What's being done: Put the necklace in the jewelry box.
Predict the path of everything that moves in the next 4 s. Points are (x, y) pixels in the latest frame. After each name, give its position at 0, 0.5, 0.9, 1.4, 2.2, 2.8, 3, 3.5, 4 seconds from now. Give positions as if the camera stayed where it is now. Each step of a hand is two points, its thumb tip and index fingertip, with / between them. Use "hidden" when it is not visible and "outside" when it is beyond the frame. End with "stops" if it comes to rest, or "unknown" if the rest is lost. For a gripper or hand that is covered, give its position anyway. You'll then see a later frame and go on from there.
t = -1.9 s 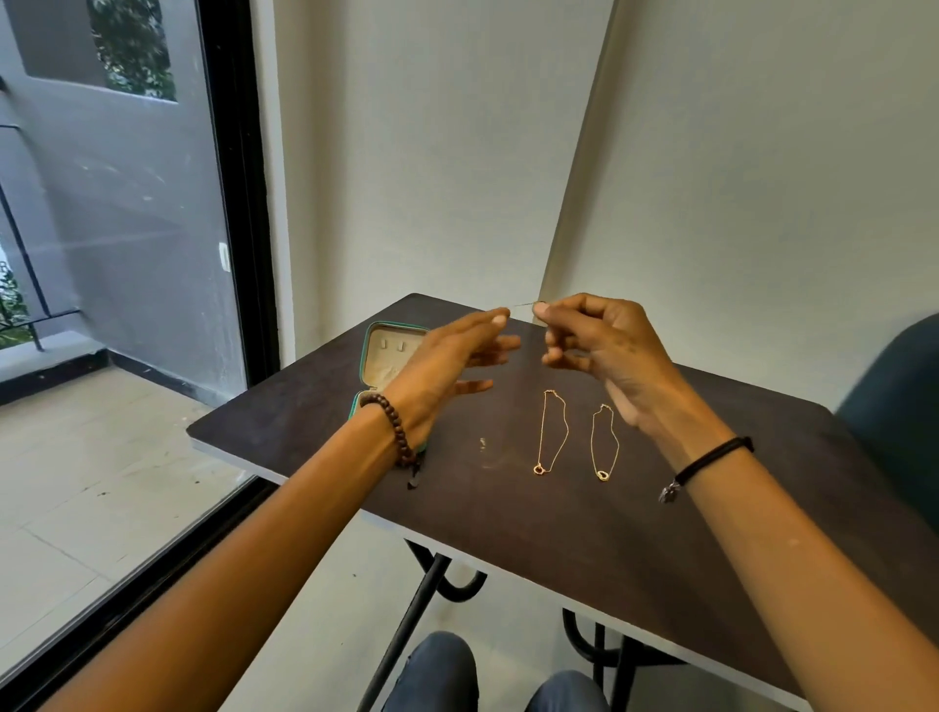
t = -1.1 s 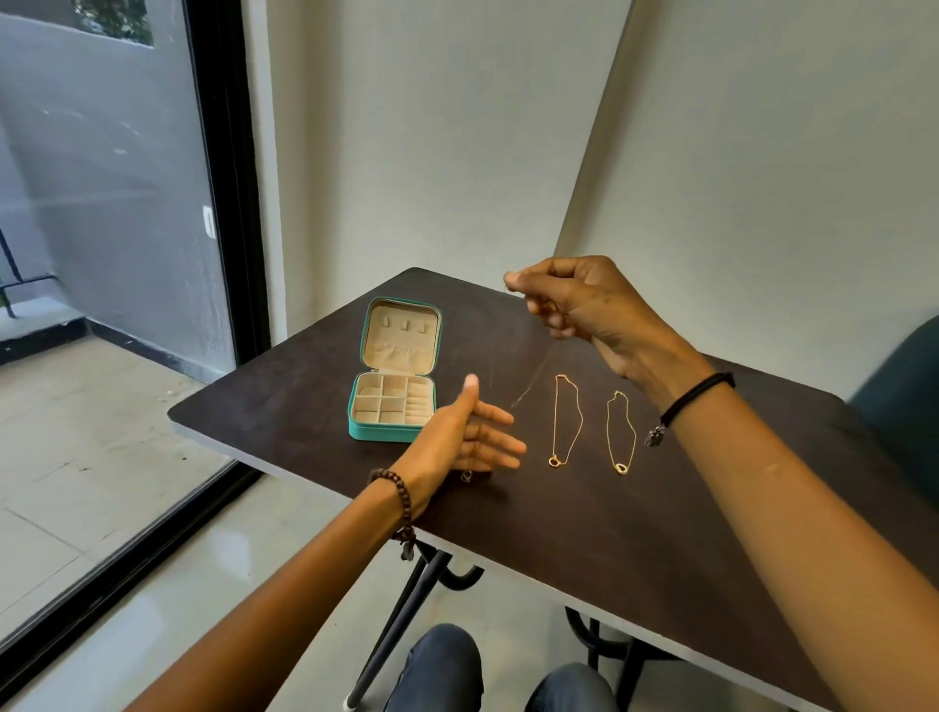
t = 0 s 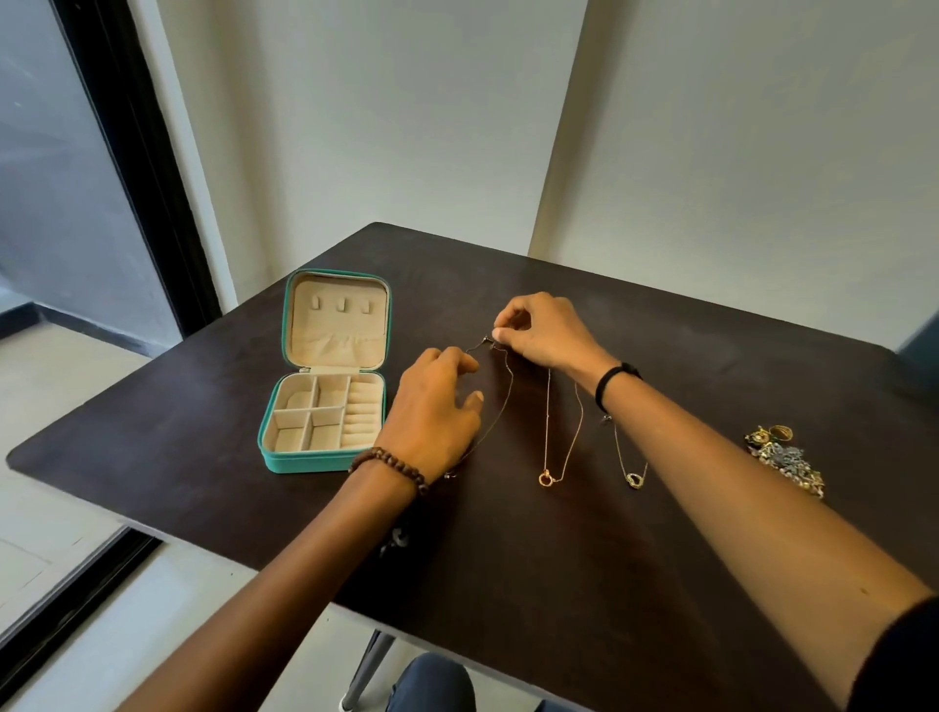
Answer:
gold necklace with heart pendant: (629, 451) (629, 451) (653, 419) (679, 445) (884, 427) (758, 445) (742, 453) (717, 463) (713, 468)
left hand: (482, 389)/(477, 356) (624, 414)/(623, 406) (655, 446)/(649, 426) (626, 412)/(627, 388) (706, 482)/(701, 477) (682, 490)/(682, 484) (705, 502)/(688, 498) (724, 524)/(709, 508) (733, 552)/(723, 512)
right hand: (496, 330)/(497, 329) (641, 357)/(636, 354) (639, 362)/(632, 368) (650, 363)/(659, 367) (801, 262)/(787, 249) (708, 337)/(705, 320) (693, 352)/(688, 345) (664, 382)/(660, 374) (657, 384)/(650, 374)

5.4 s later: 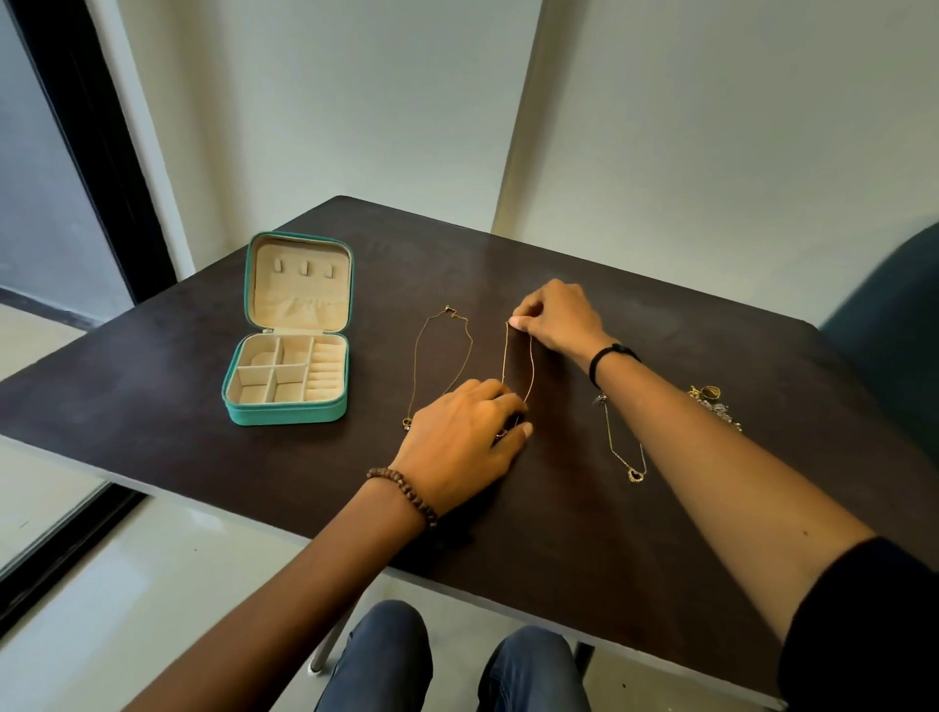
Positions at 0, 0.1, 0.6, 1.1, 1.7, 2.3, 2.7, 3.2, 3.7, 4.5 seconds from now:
rose-gold necklace with ring pendant: (518, 367) (516, 366) (518, 379) (569, 307) (594, 303) (581, 308) (601, 331) (574, 365) (570, 391) (563, 390)
left hand: (534, 419)/(531, 397) (533, 418)/(530, 395) (519, 382)/(512, 345) (534, 342)/(550, 348) (507, 369)/(515, 350) (496, 380)/(496, 371) (524, 395)/(516, 397) (551, 428)/(548, 428) (564, 462)/(563, 452) (562, 462)/(566, 451)
right hand: (512, 316)/(514, 320) (511, 317)/(517, 322) (520, 311)/(517, 308) (597, 219)/(579, 211) (633, 207)/(612, 203) (635, 206)/(616, 204) (617, 256)/(612, 243) (559, 298)/(555, 299) (540, 339)/(540, 332) (543, 337)/(540, 330)

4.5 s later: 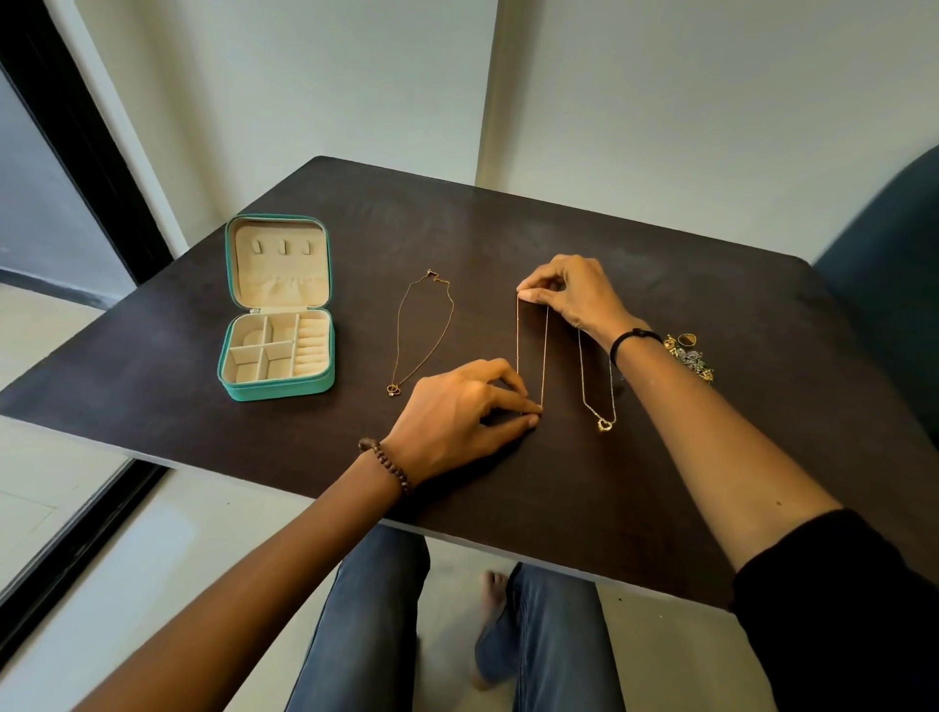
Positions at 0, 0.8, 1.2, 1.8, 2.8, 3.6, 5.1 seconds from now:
thin gold necklace with small ornate pendant: (421, 329) (421, 329) (408, 317) (390, 324) (401, 275) (417, 326) (432, 285)
rose-gold necklace with ring pendant: (531, 352) (526, 371) stops
left hand: (534, 417)/(540, 406) (497, 384)/(497, 369) (441, 380)/(442, 362) (408, 304)/(400, 265) (429, 371)/(431, 356) (431, 418)/(434, 373) (456, 72)/(492, 66)
right hand: (523, 295)/(521, 288) (481, 268)/(482, 268) (427, 269)/(436, 273) (431, 231)/(435, 236) (468, 131)/(469, 146) (456, 236)/(452, 232) (474, 331)/(467, 316)

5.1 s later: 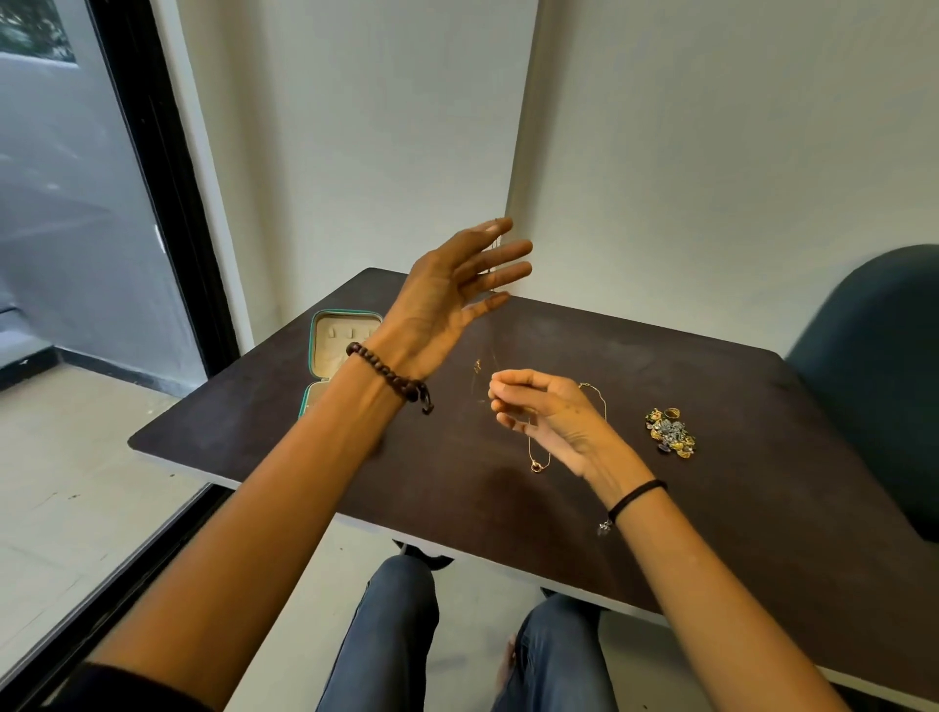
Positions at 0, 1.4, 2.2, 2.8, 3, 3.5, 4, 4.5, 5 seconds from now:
thin gold necklace with small ornate pendant: (489, 335) (517, 394) (491, 379) (427, 365) (408, 373) (388, 368) (348, 362) (323, 340) (325, 352)
left hand: (489, 235)/(509, 229) (521, 304)/(541, 344) (486, 310)/(490, 329) (421, 317)/(426, 347) (405, 325)/(408, 352) (368, 329)/(393, 342) (352, 331)/(360, 335) (320, 302)/(322, 303) (316, 317)/(320, 319)
right hand: (495, 393)/(490, 383) (540, 326)/(534, 324) (491, 329)/(480, 335) (433, 302)/(445, 322) (414, 306)/(417, 322) (398, 317)/(397, 331) (368, 322)/(365, 335) (330, 293)/(332, 306) (330, 312)/(329, 318)

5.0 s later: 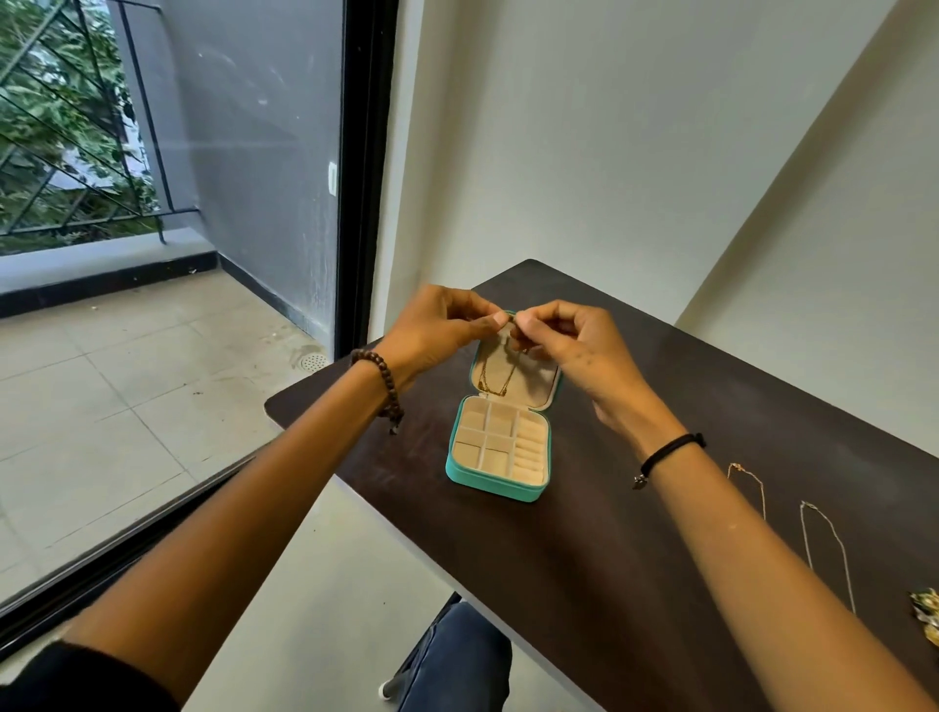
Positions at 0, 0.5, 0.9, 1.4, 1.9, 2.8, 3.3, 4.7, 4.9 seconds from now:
rose-gold necklace with ring pendant: (748, 492) (748, 492) (748, 492) (748, 492) (748, 492) (748, 492) (748, 492) (761, 564) (784, 572)
left hand: (504, 319)/(504, 321) (502, 332)/(493, 332) (499, 338)/(494, 336) (493, 343)/(488, 333) (487, 345)/(482, 330) (483, 366)/(486, 343) (647, 431)/(663, 416) (749, 484)/(751, 495) (790, 479)/(801, 492)
right hand: (520, 317)/(514, 323) (507, 332)/(513, 336) (509, 328)/(514, 330) (506, 325)/(514, 321) (512, 325)/(513, 319) (515, 390)/(531, 377) (645, 455)/(663, 447) (803, 517)/(799, 515) (842, 521)/(835, 509)

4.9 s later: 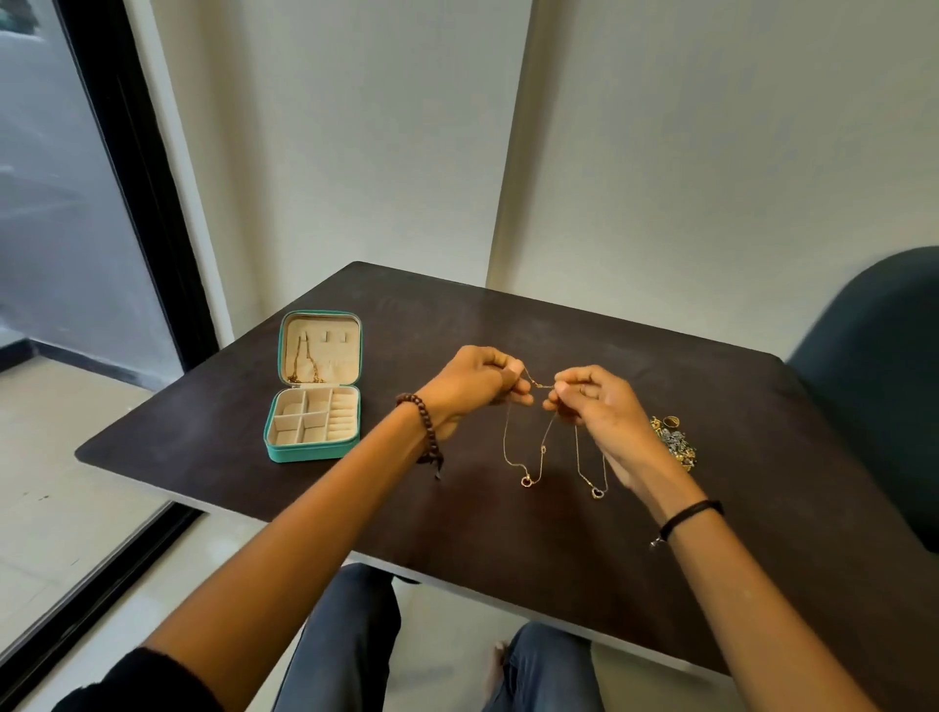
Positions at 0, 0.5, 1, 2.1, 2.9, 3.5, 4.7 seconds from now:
rose-gold necklace with ring pendant: (528, 435) (533, 398) (533, 368) (531, 404) (537, 420) (532, 409) (529, 404)
left hand: (515, 370)/(523, 375) (556, 285)/(570, 300) (514, 233)/(531, 232) (529, 292)/(547, 327) (556, 315)/(558, 337) (546, 303)/(551, 318) (537, 339)/(538, 371)
right hand: (559, 387)/(554, 381) (562, 400)/(552, 399) (561, 432)/(556, 416) (541, 342)/(553, 329) (562, 345)/(555, 342) (556, 360)/(541, 347) (542, 365)/(524, 372)

